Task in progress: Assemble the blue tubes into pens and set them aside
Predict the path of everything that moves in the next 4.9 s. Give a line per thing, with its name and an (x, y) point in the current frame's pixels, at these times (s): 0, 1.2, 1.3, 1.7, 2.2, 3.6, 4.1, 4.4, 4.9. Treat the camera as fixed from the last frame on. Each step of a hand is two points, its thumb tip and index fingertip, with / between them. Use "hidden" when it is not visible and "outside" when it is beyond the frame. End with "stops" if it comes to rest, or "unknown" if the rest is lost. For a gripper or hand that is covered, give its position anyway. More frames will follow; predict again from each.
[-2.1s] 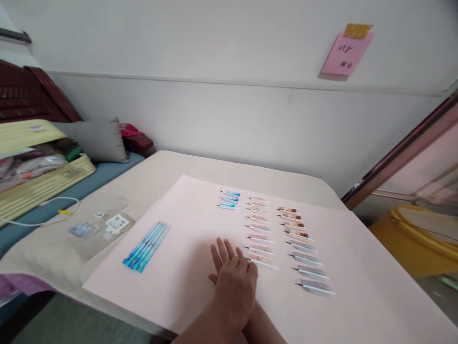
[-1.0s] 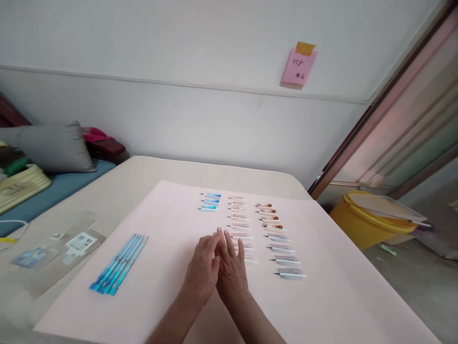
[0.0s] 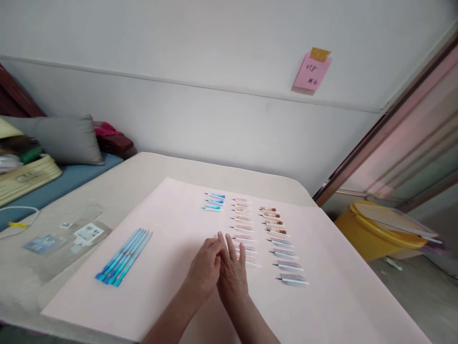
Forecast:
light blue pen front tube: (213, 205) (213, 205) (213, 205) (209, 210) hidden (211, 261) (201, 253) (190, 244) (182, 241)
teal pen rear tube: (213, 208) (213, 208) (213, 208) (209, 212) (212, 269) hidden (224, 267) stops
white pen refill: (212, 210) (212, 210) (212, 210) (208, 214) hidden (209, 264) (221, 276) (216, 270) (204, 268)
left hand: (215, 258)/(227, 255) (200, 239)/(204, 246) (197, 238)/(201, 244) (197, 236)/(202, 242) (199, 239)/(205, 245) (199, 244)/(196, 241) (208, 248)/(206, 245) (193, 238)/(191, 237) (184, 235)/(182, 234)
right hand: (216, 259)/(211, 241) (218, 218)/(213, 216) (217, 213)/(213, 211) (213, 213)/(212, 213) (216, 270)/(211, 267) (221, 274)/(219, 273) (230, 263)/(225, 269) (232, 282)/(227, 283) (220, 283)/(215, 286)

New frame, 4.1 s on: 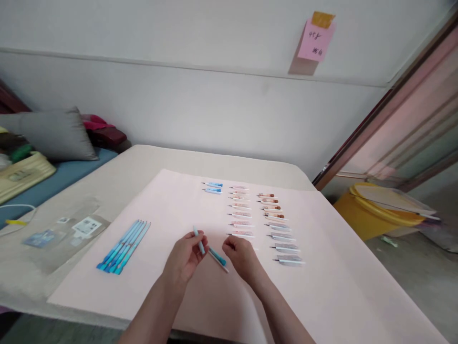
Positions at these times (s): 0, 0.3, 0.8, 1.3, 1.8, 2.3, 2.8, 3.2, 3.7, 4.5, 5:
light blue pen front tube: (199, 241) (187, 232) (180, 230) (187, 230) (197, 234) (204, 238) (183, 226) (178, 224) (189, 226) (192, 227) (195, 227)
teal pen rear tube: (218, 256) (218, 256) (218, 256) (218, 256) (215, 254) (213, 253) (212, 252) (208, 246) (209, 248) (209, 248) (208, 253)
white pen refill: (218, 261) (214, 255) (201, 254) (203, 250) (206, 249) (215, 250) (195, 234) (192, 231) hidden hidden hidden
left hand: (204, 235)/(202, 233) (189, 227)/(187, 226) (181, 225)/(179, 224) (190, 225)/(188, 226) (200, 230)/(198, 230) (208, 234)/(206, 236) (184, 223)/(184, 223) (180, 222)/(179, 222) (194, 223)/(193, 225) (198, 224)/(197, 226) (201, 224)/(201, 225)
right hand: (226, 248)/(222, 254) (230, 266)/(225, 267) (217, 267)/(212, 270) (217, 263)/(213, 266) (215, 257)/(211, 262) (217, 252)/(220, 256) (224, 257)/(222, 255) (217, 252)/(215, 254) (219, 254)/(217, 259) (217, 256)/(217, 266) (209, 258)/(207, 258)

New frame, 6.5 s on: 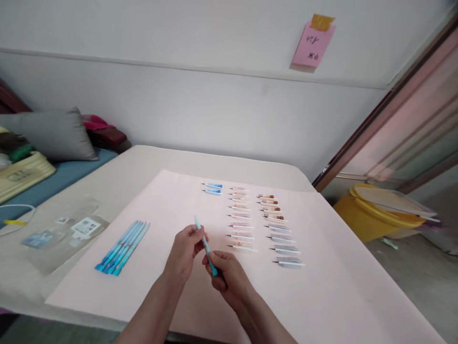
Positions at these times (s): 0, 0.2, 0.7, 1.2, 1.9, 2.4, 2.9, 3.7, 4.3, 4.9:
light blue pen front tube: (200, 231) (201, 230) (201, 231) (200, 230) (200, 231) (201, 231) (201, 231) (198, 228) (199, 225) (190, 224)
teal pen rear tube: (211, 262) (212, 262) (211, 260) (210, 261) (211, 261) (211, 262) (211, 262) (206, 257) (200, 257) (181, 255)
left hand: (205, 228)/(206, 231) (205, 229)/(207, 228) (205, 230)/(205, 225) (204, 230)/(202, 223) (205, 231)/(202, 224) (206, 232)/(202, 223) (206, 232)/(203, 224) (203, 230)/(200, 223) (202, 230)/(203, 223) (189, 231)/(190, 225)
right hand: (210, 251)/(205, 263) (210, 250)/(207, 261) (209, 253)/(206, 263) (207, 255)/(205, 264) (209, 254)/(206, 264) (208, 255)/(205, 265) (208, 255)/(205, 264) (210, 250)/(203, 260) (198, 274)/(194, 258) (201, 268)/(196, 253)

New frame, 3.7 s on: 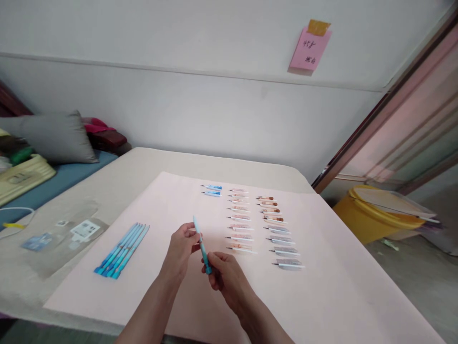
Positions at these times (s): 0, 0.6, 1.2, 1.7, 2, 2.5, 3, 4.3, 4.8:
light blue pen front tube: (198, 230) (198, 228) (189, 227) (151, 233) (149, 239) (140, 234) (141, 230) (144, 239) (144, 239)
teal pen rear tube: (205, 260) (200, 259) (181, 258) (150, 264) (132, 268) (126, 274) hidden (127, 267) (127, 267)
pale blue pen front tube: (212, 192) (212, 192) (212, 192) (212, 192) (212, 192) (212, 192) (212, 192) (204, 191) (199, 203)
blue pen rear tube: (213, 194) (213, 194) (213, 194) (213, 194) (213, 194) (213, 194) (213, 194) (205, 193) (202, 206)
white pen refill: (211, 196) (211, 196) (211, 196) (211, 196) (211, 196) (211, 196) (211, 196) (204, 194) (200, 204)
left hand: (202, 232)/(199, 225) (201, 232)/(202, 225) (189, 234)/(190, 227) (145, 234)/(146, 236) (164, 238)/(167, 241) (151, 239)/(156, 237) (151, 232)/(149, 235) (185, 228)/(186, 230) (180, 226)/(181, 228)
right hand: (209, 253)/(203, 263) (198, 277)/(193, 261) (200, 271)/(196, 255) (204, 266)/(199, 258) (204, 267)/(199, 260) (202, 268)/(197, 263) (204, 267)/(199, 265) (214, 197)/(212, 196) (207, 208)/(208, 207)

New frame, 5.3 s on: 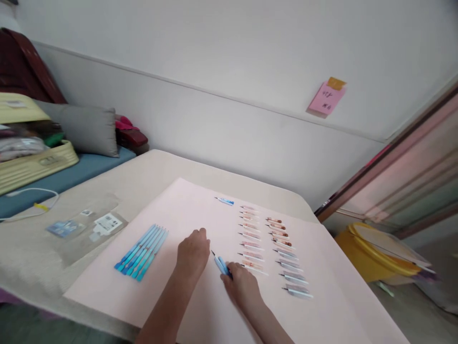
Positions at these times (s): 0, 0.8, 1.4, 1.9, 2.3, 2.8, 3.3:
pale blue pen front tube: (220, 265) (201, 296) (203, 258) (200, 241) stops
white pen refill: (218, 260) (218, 274) (217, 261) (223, 257) (226, 255) (225, 256) (223, 258)
left hand: (206, 240)/(204, 240) (200, 261)/(198, 262) (198, 249)/(198, 239) (197, 235)/(195, 232) stops

